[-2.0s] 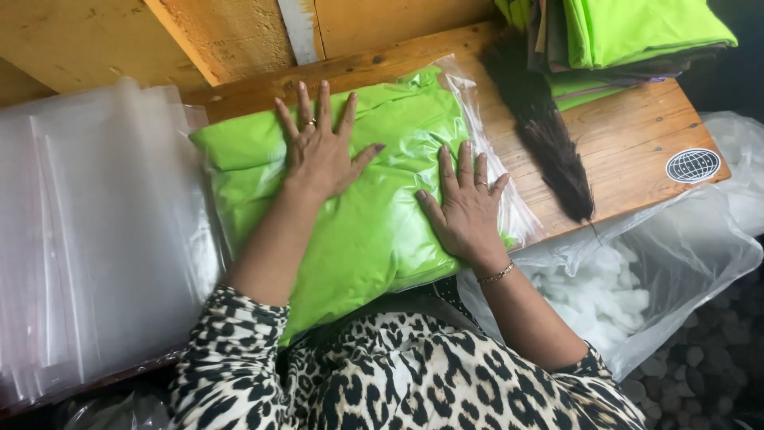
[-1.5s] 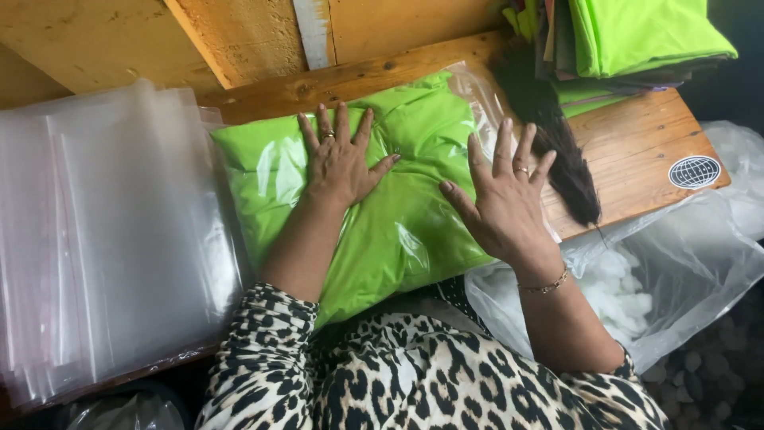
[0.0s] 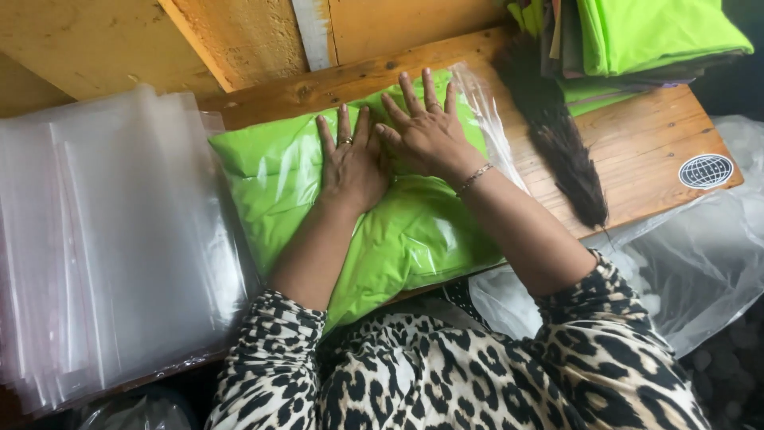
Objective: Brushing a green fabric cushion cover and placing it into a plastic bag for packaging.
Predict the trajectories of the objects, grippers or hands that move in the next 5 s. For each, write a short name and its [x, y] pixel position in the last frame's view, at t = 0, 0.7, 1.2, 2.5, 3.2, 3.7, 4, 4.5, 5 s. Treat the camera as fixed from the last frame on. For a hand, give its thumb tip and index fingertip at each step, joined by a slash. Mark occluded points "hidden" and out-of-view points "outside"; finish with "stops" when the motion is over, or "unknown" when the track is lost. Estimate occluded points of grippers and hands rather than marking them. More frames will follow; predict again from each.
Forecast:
green cushion in clear plastic bag: [358, 197] [360, 195] [364, 197] [363, 199] [357, 144] [355, 131] [365, 132] [363, 170] [374, 167]
dark feather duster: [555, 134] [555, 134] [555, 134] [555, 134] [555, 134] [555, 134] [552, 126] [360, 117] [529, 125]
left hand: [390, 153]/[382, 118] [389, 140]/[377, 108] [391, 148]/[380, 114] [391, 162]/[378, 139] [298, 87]/[275, 70] [357, 285]/[344, 255] [349, 150]/[316, 121] [335, 194]/[305, 139] [370, 182]/[329, 138]
right hand: [370, 129]/[382, 99] [391, 115]/[407, 71] [381, 225]/[390, 172] [477, 165]/[478, 147] [502, 58]/[500, 53] [552, 145]/[544, 121] [567, 148]/[589, 139] [426, 188]/[426, 164] [537, 148]/[545, 144]

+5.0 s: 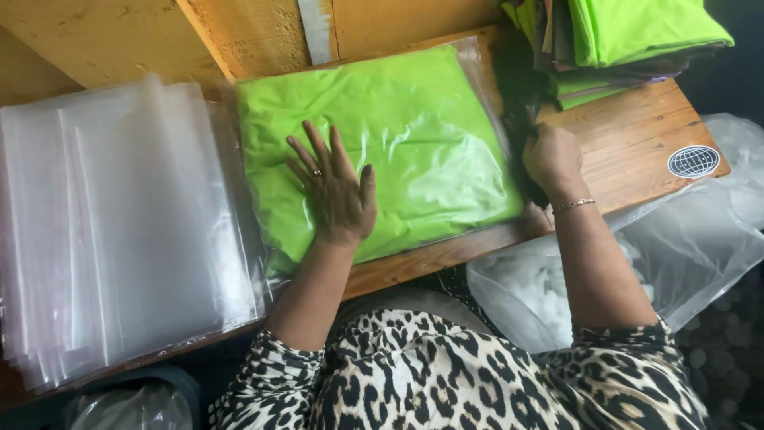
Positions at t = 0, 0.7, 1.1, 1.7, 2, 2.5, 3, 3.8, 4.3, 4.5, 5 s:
green cushion in clear plastic bag: [376, 153] [396, 158] [401, 158] [403, 174] [391, 171] [364, 168] [379, 168] [375, 178] [370, 182] [373, 176] [367, 171]
dark feather duster: [523, 113] [372, 87] [367, 131] [531, 125] [520, 121] [465, 91] [543, 112] [554, 148] stops
left hand: [373, 166]/[332, 125] [354, 195]/[313, 131] [366, 185]/[338, 148] [453, 194]/[411, 146] [459, 156]/[447, 108] [457, 149]/[446, 92] [454, 159]/[434, 114] [481, 111]/[455, 80] [470, 115]/[452, 83] [466, 110]/[451, 77] [479, 119]/[471, 67]
right hand: [531, 139]/[539, 136] [406, 120]/[403, 116] [422, 193]/[418, 181] [546, 170]/[552, 154] [533, 171]/[529, 159] [465, 174]/[471, 139] [565, 141]/[580, 134] [484, 136]/[491, 137] [476, 133]/[477, 126] [508, 82]/[495, 91] [460, 110]/[455, 105]

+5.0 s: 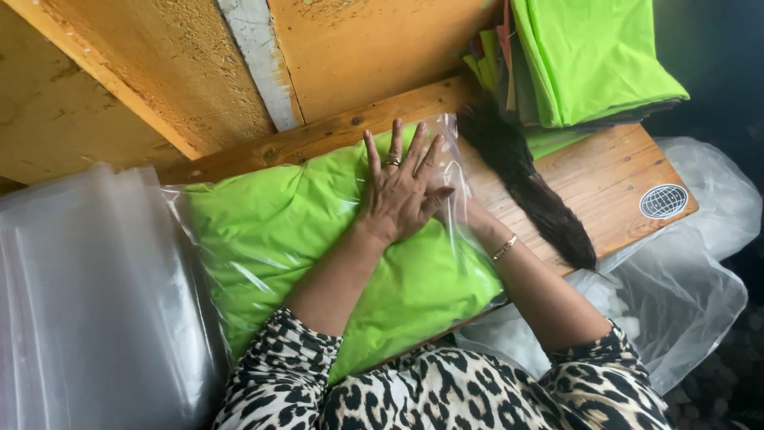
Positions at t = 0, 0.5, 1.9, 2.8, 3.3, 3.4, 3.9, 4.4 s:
green cushion in clear plastic bag: [344, 248] [345, 249] [362, 253] [384, 270] [383, 264] stops
left hand: [454, 191]/[442, 136] [433, 180]/[427, 144] [454, 171]/[430, 147] [448, 145]/[444, 142] [448, 141]/[447, 140] [449, 144]/[447, 144] [450, 154]/[451, 127] [445, 160]/[448, 157]
right hand: [434, 182]/[429, 176] [476, 139]/[451, 140] [441, 132]/[445, 125] [443, 166]/[443, 162] [441, 156]/[439, 154] [442, 159]/[443, 155] [454, 149]/[455, 146] [450, 149]/[455, 149]

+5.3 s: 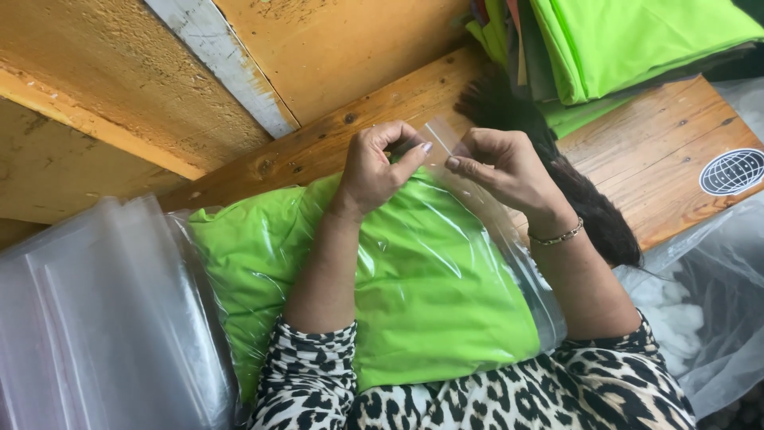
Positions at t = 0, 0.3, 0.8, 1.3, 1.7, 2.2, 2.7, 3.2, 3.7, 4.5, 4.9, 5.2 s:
green cushion in clear plastic bag: [370, 289] [371, 288] [370, 287] [367, 285] [369, 285] [366, 284] [362, 282] [354, 276] [348, 270] [342, 270] [337, 268] [336, 268]
left hand: [427, 150]/[427, 154] [438, 152]/[440, 152] [442, 151]/[441, 158] [449, 160]/[451, 161] [448, 167]/[448, 163] [430, 151]/[429, 158] [410, 132]/[410, 138] [379, 118]/[380, 122] [365, 113]/[367, 117] [377, 119]/[373, 128] [371, 114]/[375, 115] [373, 113]/[376, 118]
right hand: [446, 165]/[450, 168] [447, 170]/[456, 176] [445, 163]/[447, 161] [443, 173]/[444, 174] [442, 179]/[446, 186] [446, 180]/[452, 189] [446, 187]/[452, 198] [447, 199]/[459, 208] [454, 200]/[461, 211] [491, 244]/[504, 248] [532, 293]/[565, 309] [534, 298]/[568, 307]

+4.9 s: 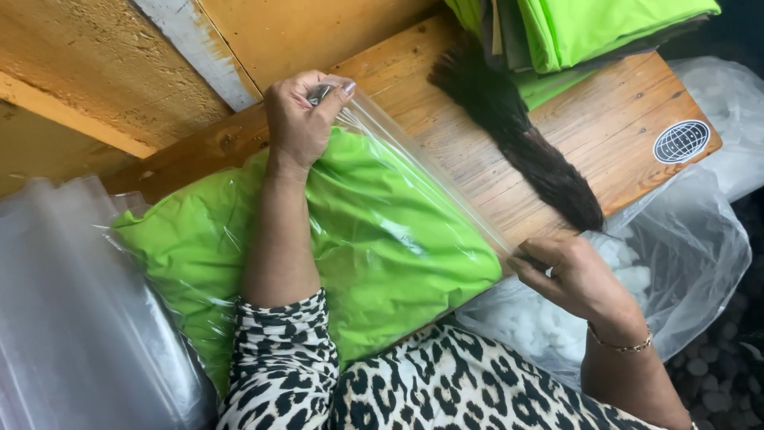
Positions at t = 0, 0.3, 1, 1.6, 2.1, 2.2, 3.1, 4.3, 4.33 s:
left hand: [347, 83]/[350, 85] [349, 82]/[353, 87] [353, 82]/[356, 86] [345, 82]/[349, 84] [371, 93]/[373, 103] [384, 101]/[386, 106] [368, 83]/[373, 89] [362, 73]/[364, 95] [357, 71]/[360, 94]
right hand: [511, 264]/[542, 277] [513, 268]/[545, 275] [512, 271]/[507, 253] [481, 231]/[521, 249] [546, 261]/[554, 265] [525, 219]/[523, 210] [472, 212]/[505, 230] [383, 103]/[411, 115] [392, 110]/[417, 121]

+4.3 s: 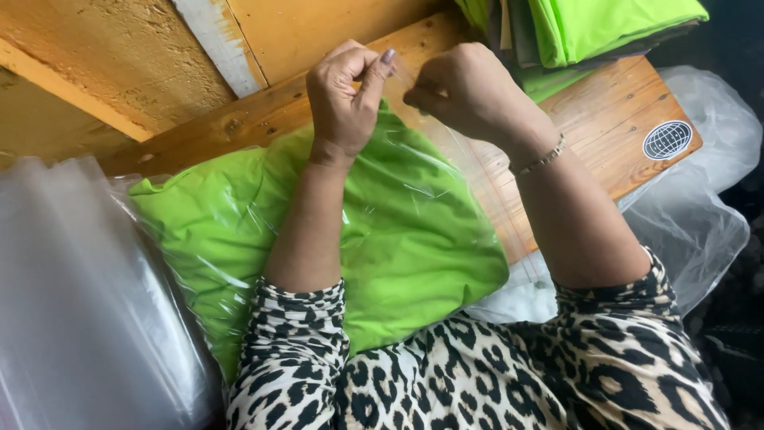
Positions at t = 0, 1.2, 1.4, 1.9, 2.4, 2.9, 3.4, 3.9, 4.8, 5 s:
green cushion in clear plastic bag: [332, 245] [337, 243] [334, 243] [333, 236] [328, 230] [350, 228] [372, 237] [364, 236] [368, 244] [362, 247]
dark feather duster: [507, 84] [507, 84] [507, 84] [507, 84] [507, 84] [507, 84] [533, 135] [294, 340] [345, 238] [502, 139]
left hand: [382, 54]/[382, 78] [409, 68]/[407, 81] [399, 60]/[395, 83] [381, 52]/[378, 75] [416, 94]/[377, 60] [448, 147]/[418, 94] [398, 261]/[365, 223] [366, 314]/[327, 286] [365, 334]/[303, 273] [366, 329]/[309, 265]
right hand: [408, 97]/[433, 108] [395, 98]/[422, 95] [397, 89]/[438, 96] [503, 236]/[524, 255] [504, 253]/[528, 273] [521, 224]/[544, 241] [563, 172]/[569, 163] [394, 328]/[359, 316] [429, 266]/[408, 248] [522, 178]/[519, 170]

